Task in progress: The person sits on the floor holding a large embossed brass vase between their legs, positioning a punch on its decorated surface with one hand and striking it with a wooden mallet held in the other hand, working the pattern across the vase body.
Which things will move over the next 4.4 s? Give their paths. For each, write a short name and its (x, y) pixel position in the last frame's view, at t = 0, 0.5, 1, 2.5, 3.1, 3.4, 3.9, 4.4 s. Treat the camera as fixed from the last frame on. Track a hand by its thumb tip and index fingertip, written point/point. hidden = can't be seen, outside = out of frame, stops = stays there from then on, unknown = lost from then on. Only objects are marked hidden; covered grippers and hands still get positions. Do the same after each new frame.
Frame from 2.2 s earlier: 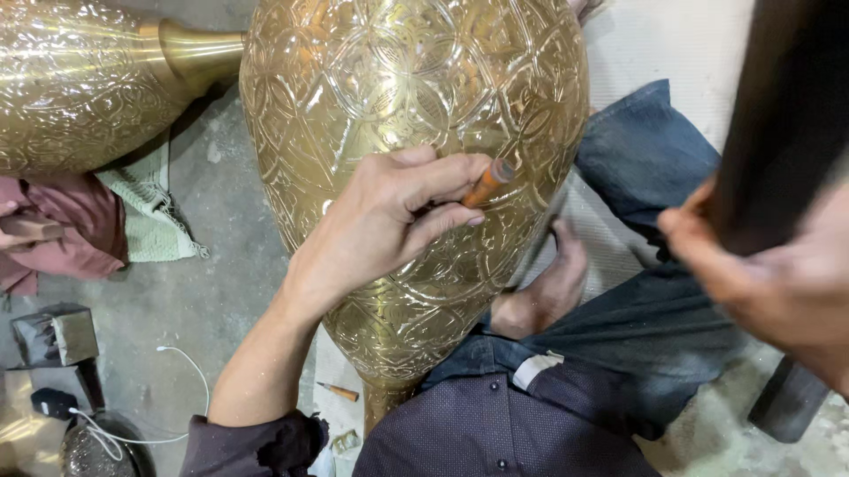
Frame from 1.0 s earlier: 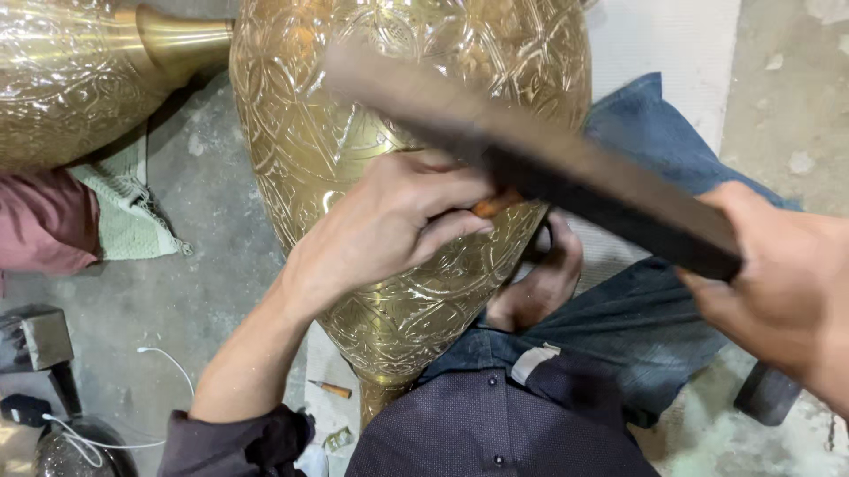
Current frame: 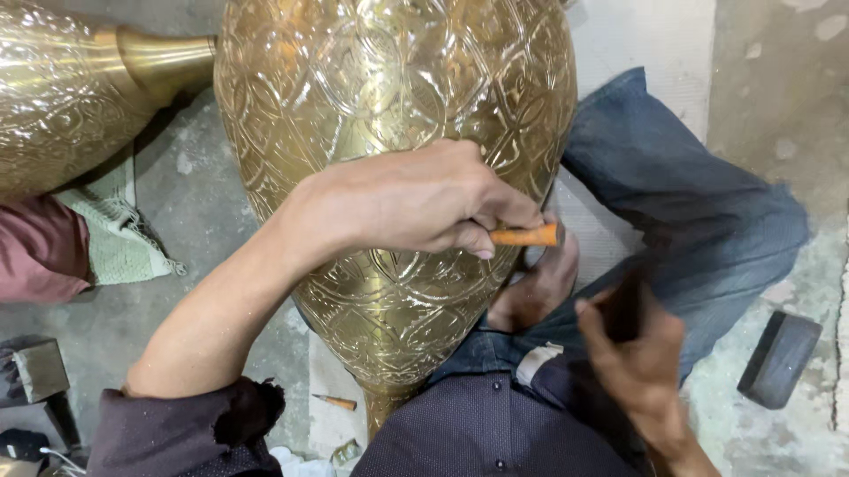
orange-handled metal punch: (521, 236) (543, 244) (547, 256) (484, 222) (485, 227) (498, 228) (504, 234) (507, 239)
dark wooden mallet stick: (629, 291) (705, 275) (717, 289) (782, 164) (554, 195) (551, 178) (646, 237) (800, 237)
left hand: (495, 257)/(533, 227) (517, 254)/(553, 245) (524, 263)/(527, 271) (476, 256)/(492, 214) (492, 262)/(493, 234) (490, 265)/(506, 227) (483, 275)/(511, 224) (488, 279)/(519, 224)
right hand: (590, 302)/(613, 304) (587, 310)/(613, 305) (589, 314)/(612, 307) (638, 285)/(657, 281) (676, 272)/(708, 244) (673, 272)/(688, 246) (642, 265)/(664, 254) (646, 274)/(667, 278)

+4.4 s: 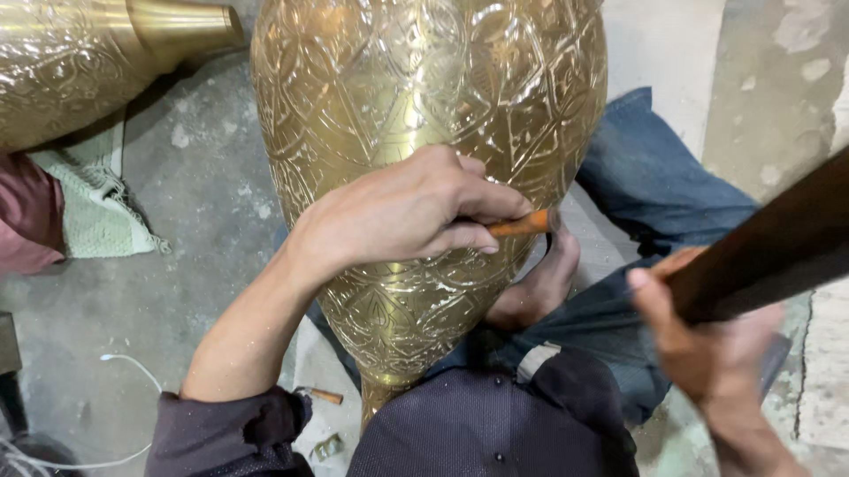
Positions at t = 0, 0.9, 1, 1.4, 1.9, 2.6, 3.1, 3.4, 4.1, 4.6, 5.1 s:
orange-handled metal punch: (517, 225) (523, 238) (526, 240) (527, 241) (529, 250) (532, 263) (531, 271) (527, 272) (233, 224) (249, 220) (263, 230)
dark wooden mallet stick: (776, 245) (760, 295) (591, 197) (772, 302) (603, 205) (751, 342) (763, 352) (726, 315) (662, 203) (593, 229) (593, 223)
left hand: (498, 262)/(528, 213) (500, 274)/(536, 227) (490, 274)/(515, 236) (503, 278)/(539, 238) (501, 284)/(524, 259) (510, 281)/(540, 268) (509, 277)/(539, 270) (507, 282)/(533, 274) (269, 228)/(245, 215) (280, 227)/(258, 206) (292, 239)/(273, 218)
right hand: (636, 273)/(654, 278) (624, 299)/(657, 296) (611, 307)/(639, 298) (619, 304)/(638, 313) (615, 321)/(633, 321) (613, 317)/(645, 321) (623, 326)/(636, 334) (600, 333)/(621, 323) (580, 298)/(593, 294) (558, 291)/(570, 289) (557, 276)/(574, 273)

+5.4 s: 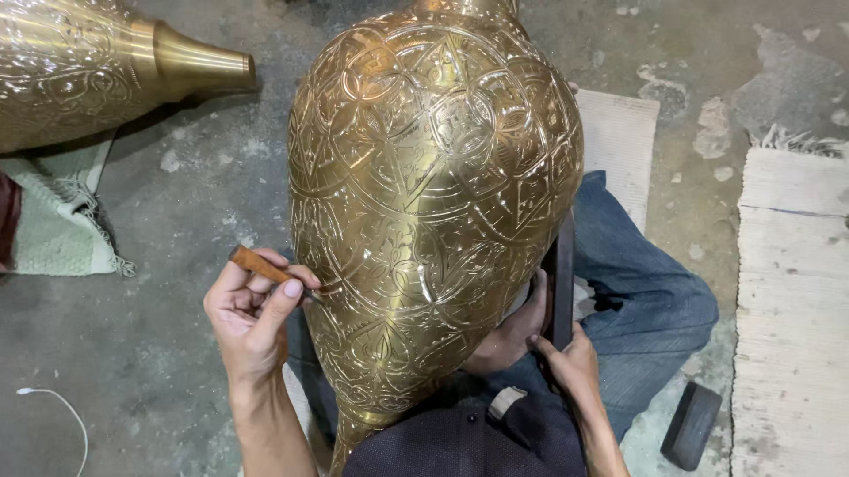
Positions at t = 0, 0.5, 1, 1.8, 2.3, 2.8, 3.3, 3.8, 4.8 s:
orange-handled metal punch: (268, 270) (314, 222) (304, 206) (361, 177) (474, 138) (470, 141) (495, 136) (496, 151) (500, 152)
dark wooden mallet stick: (562, 285) (637, 266) (567, 276) (571, 287) (565, 234) (683, 135) (616, 116) (576, 136) (672, 99)
left hand: (294, 281)/(280, 258) (340, 237)/(328, 209) (336, 216)/(319, 191) (389, 194)/(376, 165) (487, 162)/(479, 107) (484, 165)/(479, 120) (500, 171)/(496, 115) (502, 177)/(498, 126) (499, 187)/(498, 134)
right hand: (529, 330)/(548, 321) (563, 325)/(571, 326) (542, 329)/(550, 326) (570, 345)/(581, 331) (591, 300)/(606, 271) (689, 229)/(723, 196) (707, 185)/(718, 141) (697, 195)/(697, 139) (677, 162)/(675, 125)

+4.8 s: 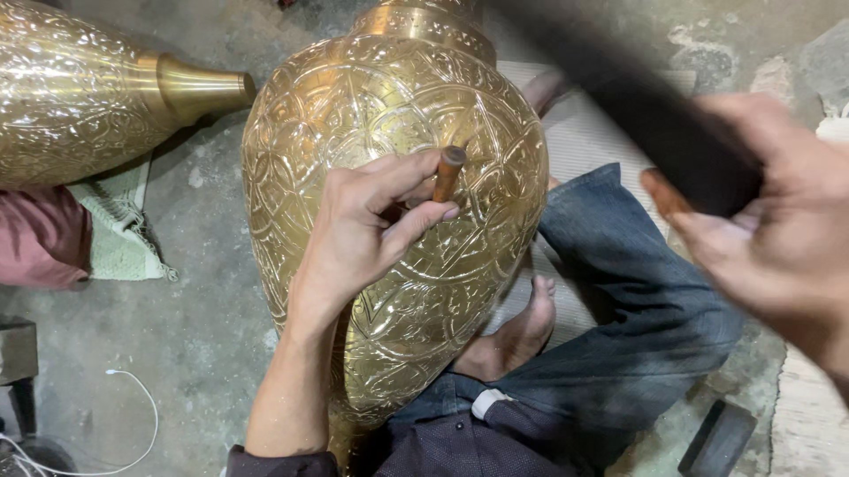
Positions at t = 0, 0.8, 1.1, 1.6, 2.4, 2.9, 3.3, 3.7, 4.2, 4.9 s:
orange-handled metal punch: (447, 176) (448, 189) (449, 189) (452, 199) (451, 203) (448, 209) (449, 226) (448, 225) (454, 224) (450, 238)
dark wooden mallet stick: (637, 106) (506, 121) (513, 120) (502, 154) (661, 183) (614, 146) (486, 191) (502, 182) (553, 205) (488, 196)
left hand: (450, 213)/(444, 157) (455, 221)/(453, 179) (454, 223)/(455, 170) (456, 225)/(460, 182) (453, 235)/(449, 194) (449, 240)/(448, 196) (454, 248)/(452, 215) (453, 250)/(453, 207) (455, 255)/(458, 218) (452, 261)/(455, 221)
right hand: (647, 180)/(641, 138) (646, 204)/(648, 156) (648, 204)/(645, 155) (641, 225)/(635, 169) (661, 247)/(653, 200) (650, 239)/(661, 189) (633, 247)/(647, 211) (639, 250)/(641, 206) (623, 253)/(645, 203) (622, 259)/(628, 215)

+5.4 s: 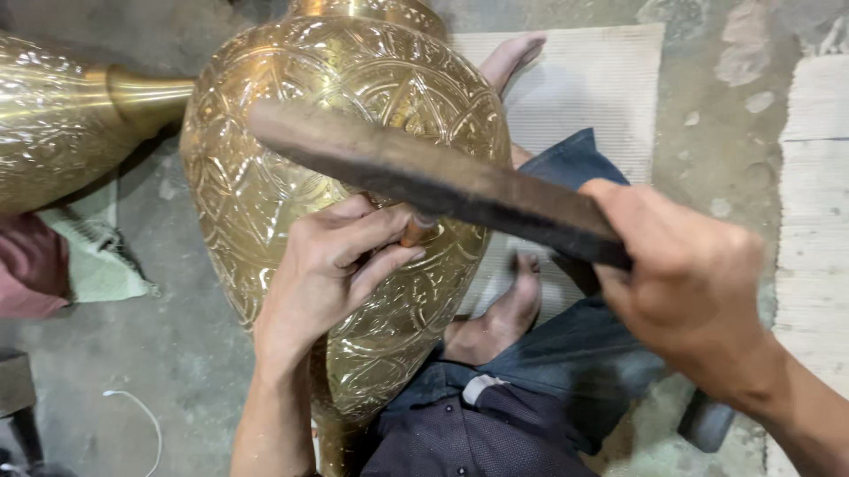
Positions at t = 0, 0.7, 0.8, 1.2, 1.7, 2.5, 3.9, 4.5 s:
orange-handled metal punch: (417, 231) (321, 151) (403, 144) (500, 156) (499, 160) (479, 169) stops
dark wooden mallet stick: (448, 183) (607, 217) (604, 239) (593, 223) (624, 212) (622, 147) (605, 122) (656, 121)
left hand: (416, 256)/(414, 215) (361, 185)/(342, 158) (416, 187)/(408, 136) (488, 185)/(509, 138) (487, 190)/(504, 155) (472, 203)/(505, 168) (470, 201)/(487, 171) (471, 209)/(491, 169)
right hand: (596, 234)/(592, 201) (565, 312)/(584, 298) (565, 328)/(582, 309) (551, 314)/(566, 290) (569, 290)/(586, 274) (603, 244)/(629, 207) (615, 216)/(626, 164) (626, 214)/(636, 161)

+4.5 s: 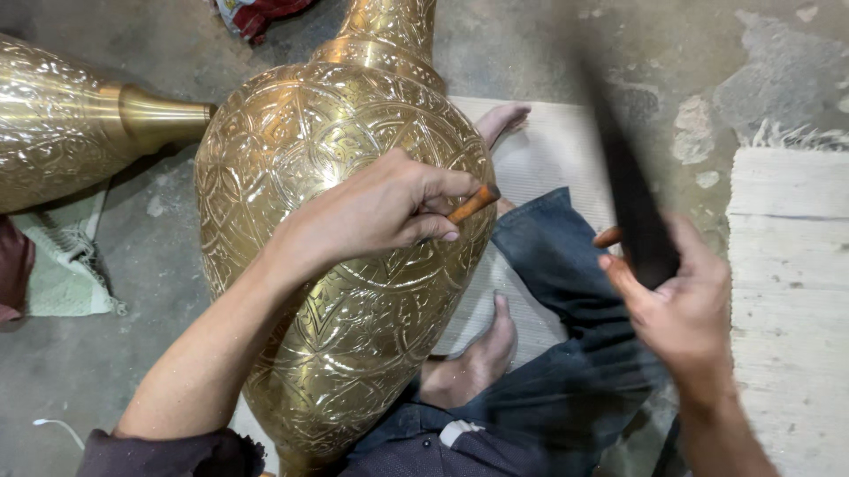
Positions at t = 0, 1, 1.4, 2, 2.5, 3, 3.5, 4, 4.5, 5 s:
orange-handled metal punch: (471, 205) (465, 211) (460, 215) (457, 219) (458, 224) (456, 224) (455, 231) (455, 235) (454, 240) (452, 241)
dark wooden mallet stick: (624, 179) (590, 194) (528, 178) (522, 181) (499, 195) (674, 145) (540, 179) (494, 197) (690, 150) (548, 186)
left hand: (460, 240)/(480, 206) (456, 245)/(470, 215) (454, 246)/(467, 218) (450, 250)/(462, 221) (447, 252)/(470, 219) (448, 256)/(462, 222) (445, 262)/(459, 237) (446, 265)/(453, 241) (445, 269)/(458, 241) (443, 272)/(456, 241)
right hand: (598, 258)/(607, 212) (583, 265)/(598, 221) (587, 274)/(589, 232) (585, 276)/(590, 235) (582, 277)/(590, 239) (577, 266)/(594, 233) (584, 275)/(592, 229) (579, 284)/(588, 230) (580, 276)/(601, 240) (585, 286)/(601, 238)

